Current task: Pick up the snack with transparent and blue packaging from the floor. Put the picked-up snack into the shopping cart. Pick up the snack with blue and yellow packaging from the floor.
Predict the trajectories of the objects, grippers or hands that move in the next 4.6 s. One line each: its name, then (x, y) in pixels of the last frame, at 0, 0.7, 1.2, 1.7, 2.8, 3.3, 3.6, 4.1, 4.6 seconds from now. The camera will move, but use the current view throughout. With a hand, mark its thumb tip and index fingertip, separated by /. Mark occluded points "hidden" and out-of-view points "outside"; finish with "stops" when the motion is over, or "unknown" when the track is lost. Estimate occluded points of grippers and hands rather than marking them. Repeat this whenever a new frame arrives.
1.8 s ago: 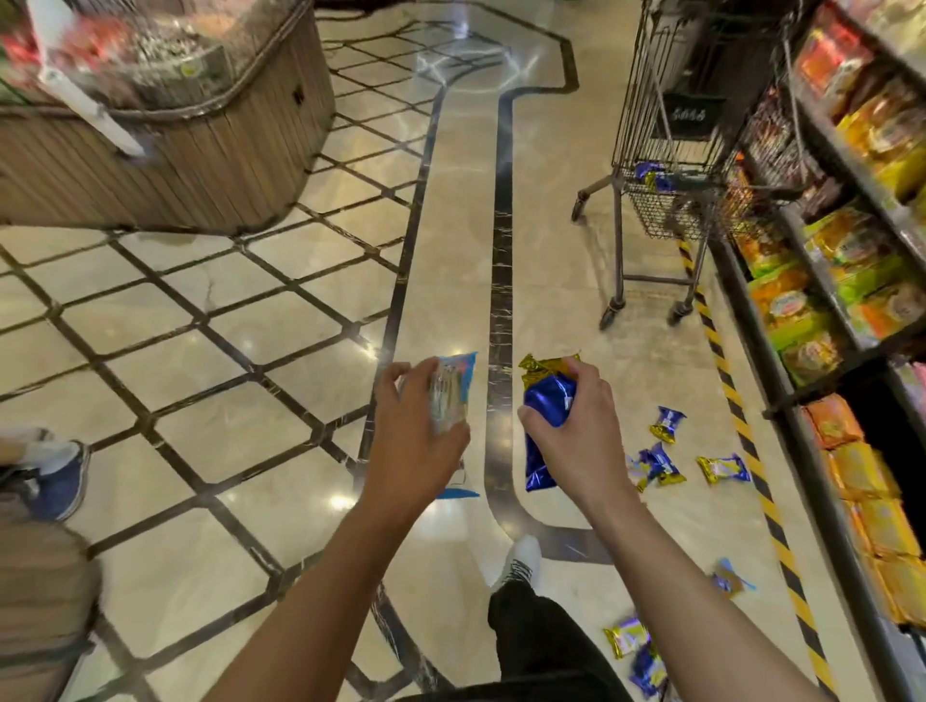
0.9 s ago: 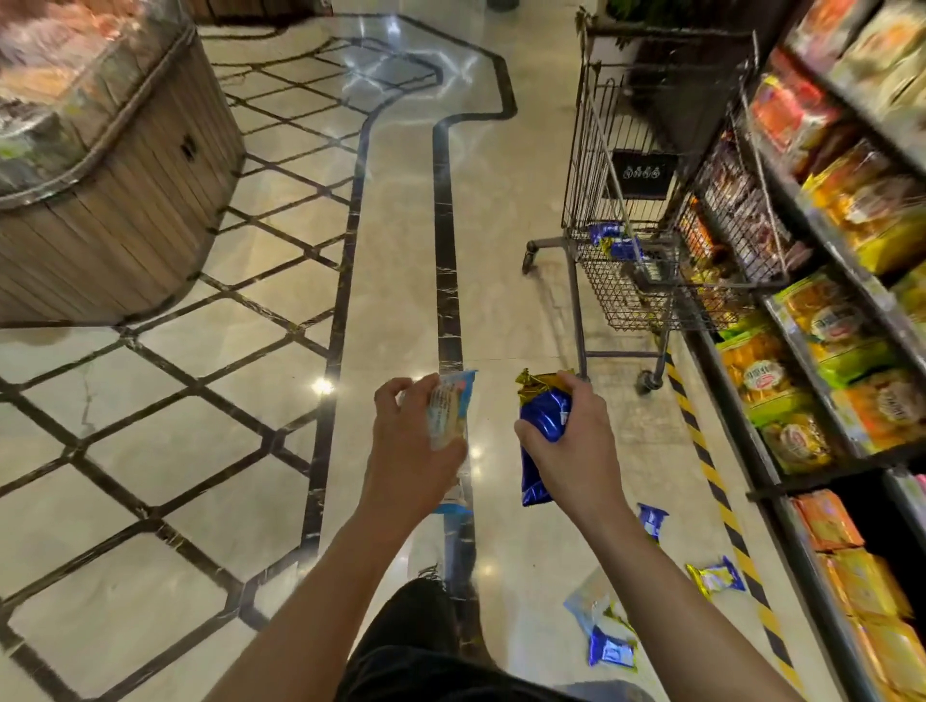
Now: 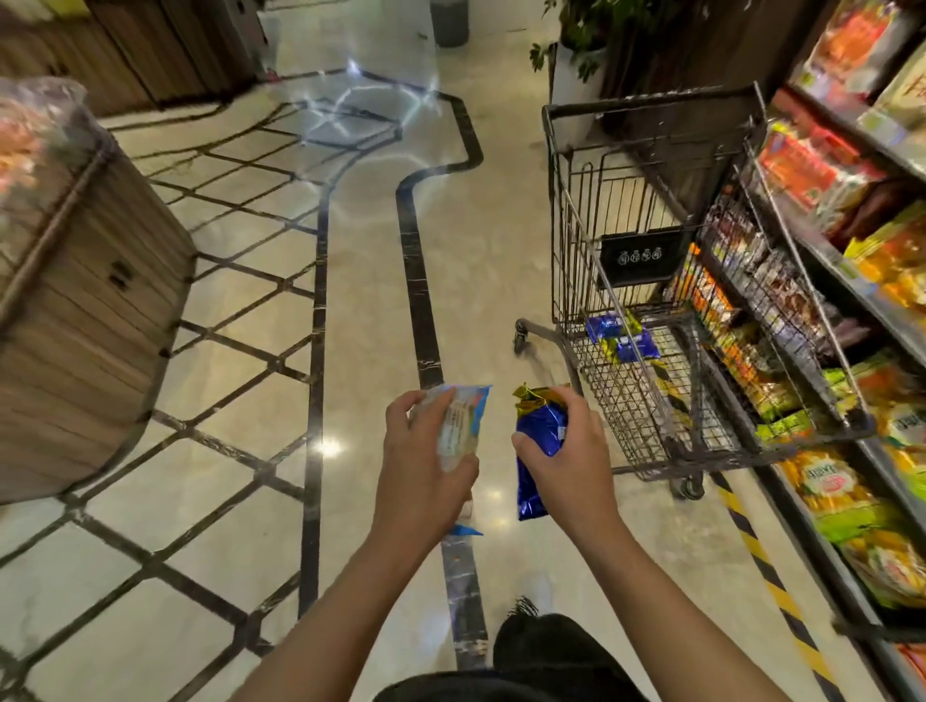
transparent and light-blue snack packet: (460, 441) (532, 304) (575, 268) (632, 266) (635, 395) (624, 399) (631, 394) (617, 390) (617, 390)
blue and yellow snack packet: (540, 441) (602, 294) (654, 254) (695, 274) (659, 399) (643, 403) stops
left hand: (472, 456)/(451, 389) (544, 269)/(543, 221) (577, 218)/(593, 179) (656, 218)/(679, 185) (661, 364)/(691, 356) (655, 372)/(674, 367) (657, 366)/(677, 362) (706, 302)/(733, 292) (799, 275)/(846, 272)
right hand: (516, 433)/(550, 385) (587, 268)/(619, 247) (644, 227)/(689, 220) (694, 241)/(734, 243) (677, 377)/(698, 386) (661, 382)/(684, 394) (671, 380)/(691, 390) (758, 350)/(784, 356) (814, 319)/(856, 337)

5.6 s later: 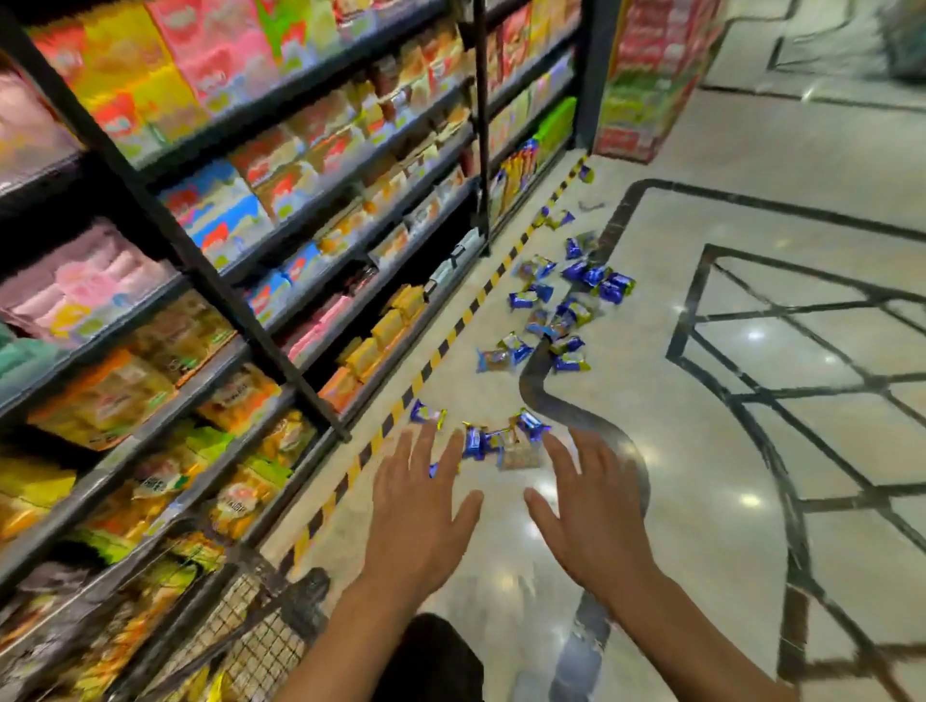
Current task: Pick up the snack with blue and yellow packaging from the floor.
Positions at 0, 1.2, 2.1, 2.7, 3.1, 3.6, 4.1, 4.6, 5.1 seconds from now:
left hand: (479, 490)/(459, 429) (645, 255)/(643, 221) (716, 172)/(703, 149) (721, 104)/(711, 83) (739, 85)/(726, 65) (773, 47)/(760, 27) (740, 34)/(723, 21) (722, 9)/outside (714, 5)/outside
right hand: (530, 488)/(548, 450) (685, 253)/(711, 228) (774, 165)/(786, 150) (760, 104)/(772, 89) (763, 72)/(767, 62) (790, 38)/(792, 28) (756, 26)/(756, 19) (732, 10)/(730, 3) (722, 8)/(713, 4)

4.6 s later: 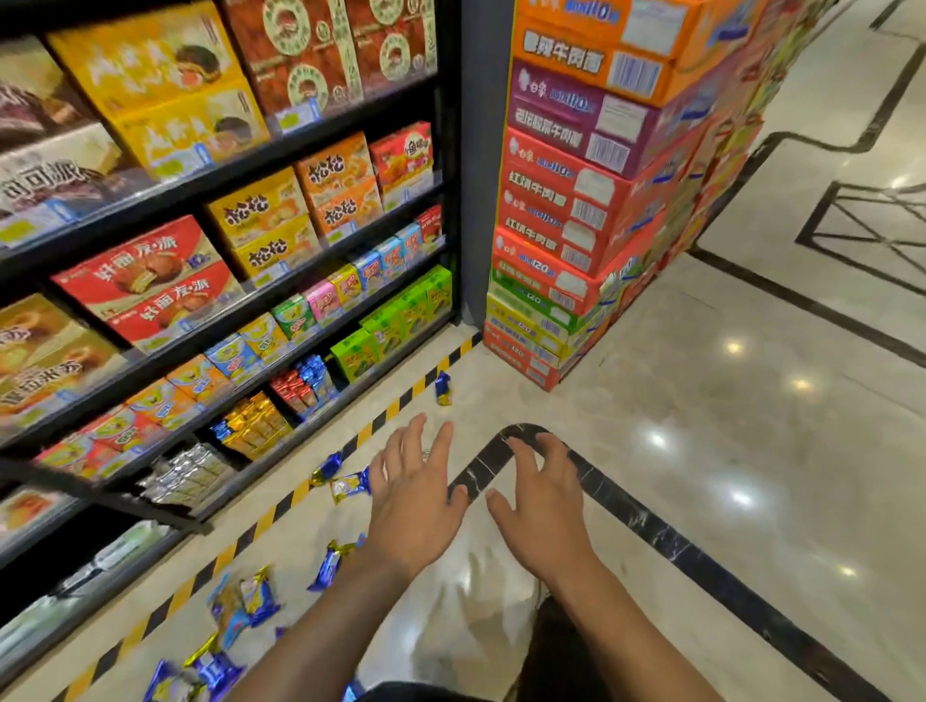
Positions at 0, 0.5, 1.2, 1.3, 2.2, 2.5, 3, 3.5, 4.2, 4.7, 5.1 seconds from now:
transparent and light-blue snack packet: (424, 457) (424, 457) (424, 457) (424, 457) (424, 457) (424, 457) (424, 457) (418, 458) (403, 426) (363, 363) (382, 341)
blue and yellow snack packet: (443, 388) (443, 388) (443, 388) (443, 388) (443, 388) (443, 388) (443, 388) (439, 389) (413, 371) (375, 304) (370, 298)
left hand: (462, 476)/(443, 414) (517, 376)/(490, 329) (457, 317)/(430, 296) (451, 312)/(423, 288) (423, 329)/(389, 325) (421, 377)/(396, 382) (414, 434)/(396, 447) (426, 448)/(398, 456) (408, 421)/(382, 418) (370, 354)/(328, 354) (379, 329)/(331, 335)
right hand: (489, 487)/(512, 437) (550, 370)/(548, 337) (462, 290)/(452, 264) (454, 284)/(445, 260) (435, 312)/(425, 294) (437, 353)/(431, 341) (434, 391)/(438, 371) (433, 397)/(438, 374) (420, 382)/(400, 362) (385, 317)/(353, 289) (379, 312)/(334, 289)

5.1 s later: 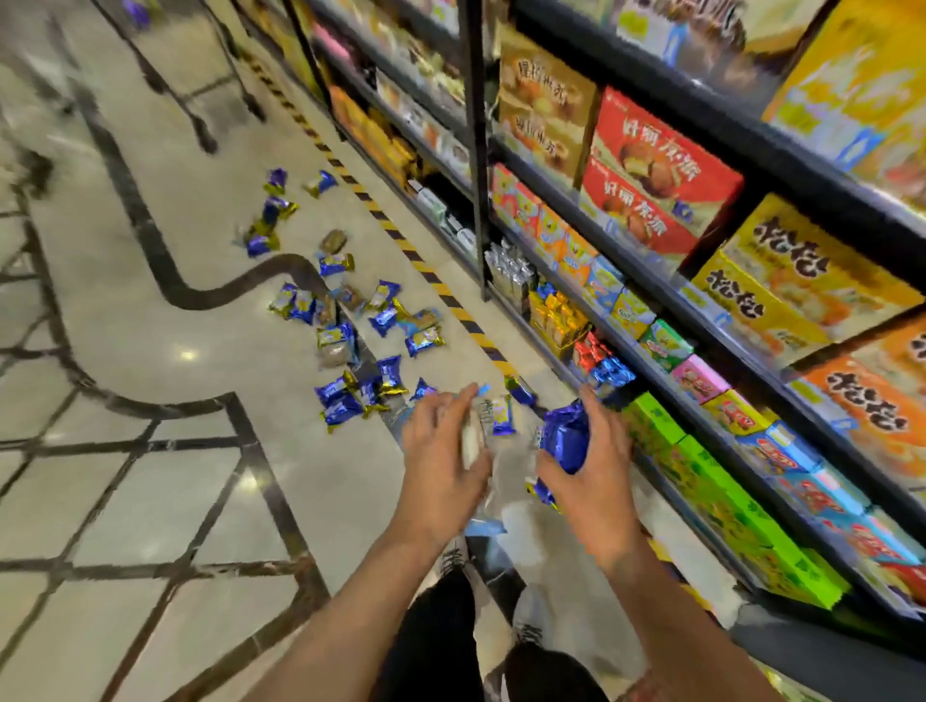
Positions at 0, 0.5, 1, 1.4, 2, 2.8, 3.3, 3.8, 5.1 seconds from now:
transparent and light-blue snack packet: (476, 456) hidden hidden hidden outside outside outside outside outside
blue and yellow snack packet: (563, 443) (407, 495) (85, 531) outside outside outside outside outside outside
left hand: (489, 453)/(476, 383) (330, 537)/(271, 474) (24, 597)/outside outside outside outside outside outside outside
right hand: (539, 456)/(578, 388) (377, 522)/(398, 418) (59, 572)/(58, 453) outside outside outside outside outside outside

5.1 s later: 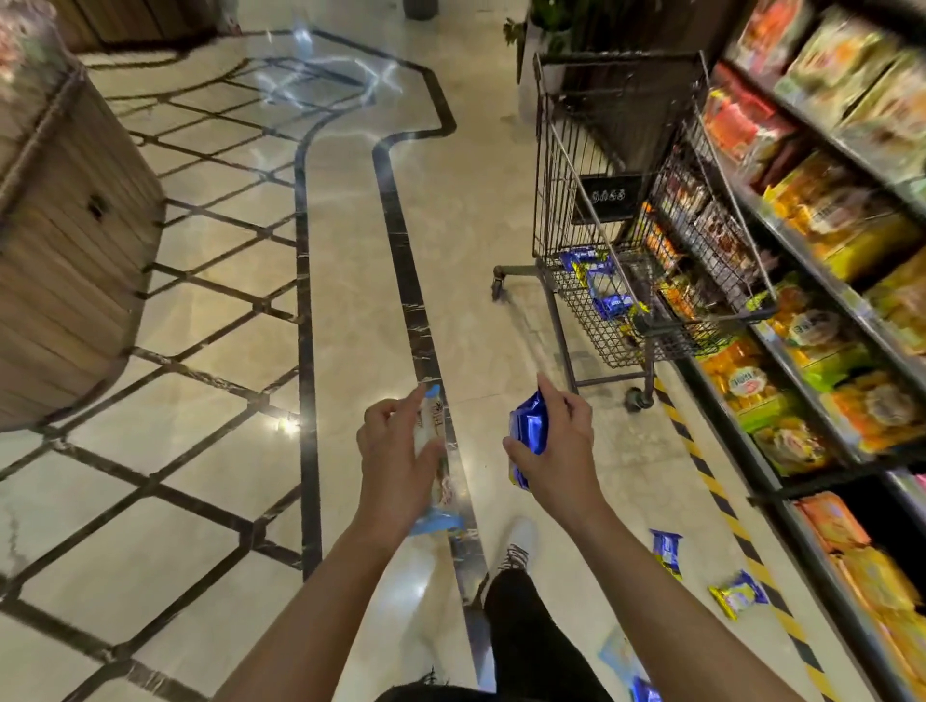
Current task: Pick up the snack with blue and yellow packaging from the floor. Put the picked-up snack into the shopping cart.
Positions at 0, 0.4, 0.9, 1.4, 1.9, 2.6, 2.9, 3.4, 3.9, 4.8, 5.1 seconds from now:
transparent and light-blue snack packet: (433, 456) (503, 324) (554, 245) (561, 190) (589, 155) (688, 176) (691, 206) (667, 274) (637, 320) (632, 312) (632, 312)
blue and yellow snack packet: (528, 431) (578, 304) (637, 226) (630, 202) (648, 209) (730, 212) (732, 234) (677, 299) (647, 332) stops
left hand: (434, 436)/(423, 381) (501, 312)/(491, 267) (549, 235)/(545, 196) (564, 192)/(567, 162) (595, 162)/(607, 138) (689, 186)/(711, 169) (693, 214)/(713, 207) (670, 281)/(688, 282) (633, 321)/(653, 321) (709, 248)/(735, 246) (768, 221)/(802, 212)
right hand: (510, 440)/(545, 373) (560, 309)/(593, 258) (619, 230)/(654, 186) (615, 202)/(654, 173) (635, 204)/(675, 190) (719, 202)/(765, 199) (723, 225)/(766, 224) (676, 289)/(707, 297) (643, 320)/(670, 333) (722, 259)/(753, 265) (782, 243)/(823, 259)

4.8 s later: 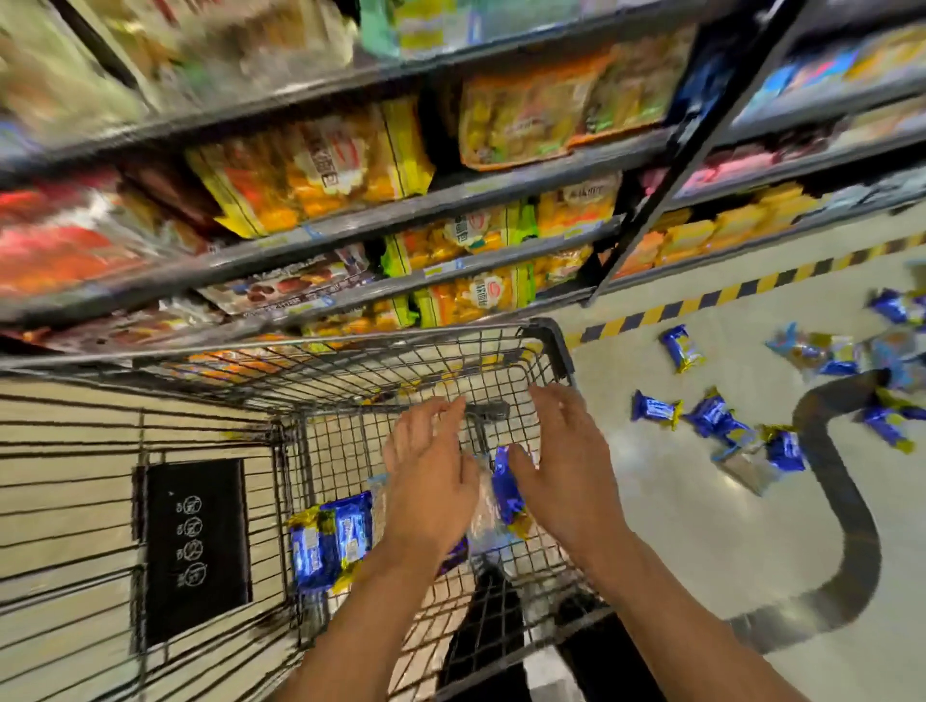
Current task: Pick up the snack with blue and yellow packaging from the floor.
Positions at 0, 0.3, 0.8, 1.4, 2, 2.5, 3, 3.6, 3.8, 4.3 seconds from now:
left hand: (464, 452)/(459, 395) (576, 441)/(563, 361) outside outside outside outside outside outside outside outside
right hand: (513, 446)/(529, 387) (663, 437)/(696, 356) outside outside outside outside outside outside outside outside

